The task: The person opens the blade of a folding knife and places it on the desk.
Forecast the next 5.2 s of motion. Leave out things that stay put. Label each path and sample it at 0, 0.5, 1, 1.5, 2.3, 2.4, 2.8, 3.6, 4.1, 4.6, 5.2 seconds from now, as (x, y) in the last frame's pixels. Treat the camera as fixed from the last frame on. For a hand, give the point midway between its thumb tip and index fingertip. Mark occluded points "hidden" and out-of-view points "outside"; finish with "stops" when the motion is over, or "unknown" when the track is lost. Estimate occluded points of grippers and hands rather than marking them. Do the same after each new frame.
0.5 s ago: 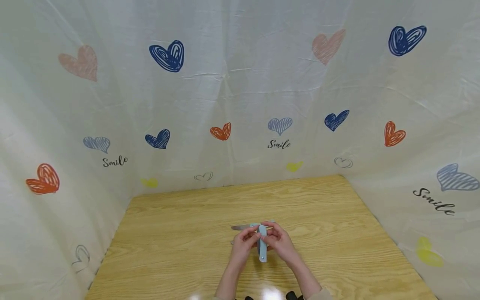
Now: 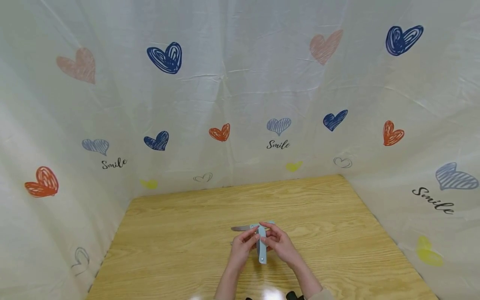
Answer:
left hand: (257, 232) (257, 232) (254, 235) (251, 233) (245, 239) (244, 241) (243, 244) (240, 242) (238, 243) stops
right hand: (258, 234) (259, 233) (259, 233) (261, 231) (268, 234) (269, 235) (270, 238) (276, 236) (279, 236) stops

